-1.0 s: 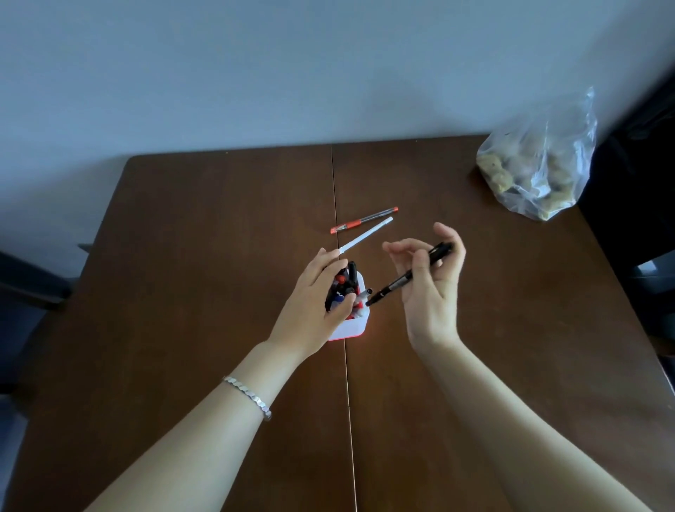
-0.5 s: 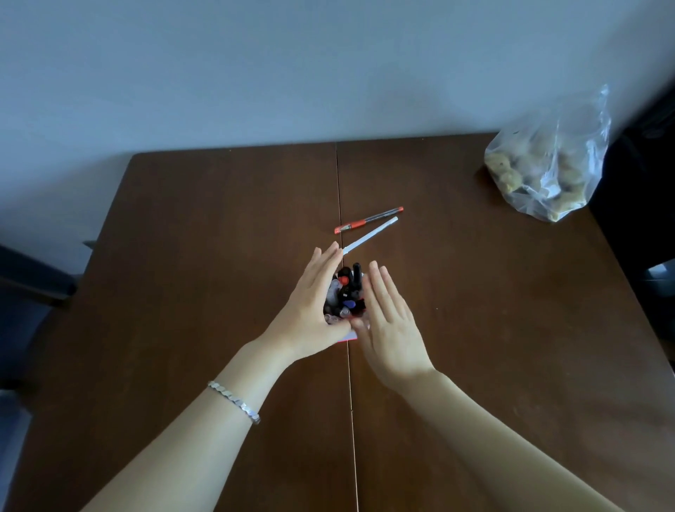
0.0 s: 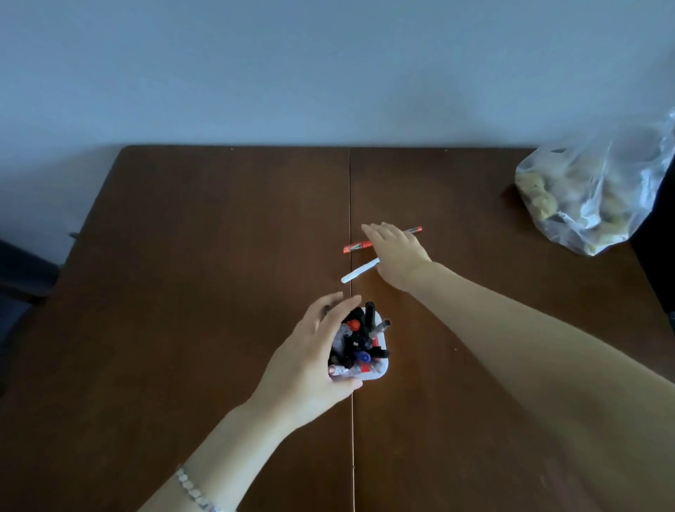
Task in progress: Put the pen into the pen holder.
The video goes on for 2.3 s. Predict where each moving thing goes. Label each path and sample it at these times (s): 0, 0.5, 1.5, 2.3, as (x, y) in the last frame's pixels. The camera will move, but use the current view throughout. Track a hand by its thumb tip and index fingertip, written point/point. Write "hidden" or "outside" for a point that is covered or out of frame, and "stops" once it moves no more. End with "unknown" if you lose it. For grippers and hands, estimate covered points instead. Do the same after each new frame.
red and white pair of pens: (371, 253) (435, 318) hidden (385, 343)
left hand: (362, 377)/(359, 299) (384, 347)/(359, 284) (372, 371)/(344, 290) (344, 382)/(310, 306)
right hand: (387, 257)/(366, 220) (426, 301)/(432, 306) (356, 336)/(366, 280) (389, 385)/(401, 310)

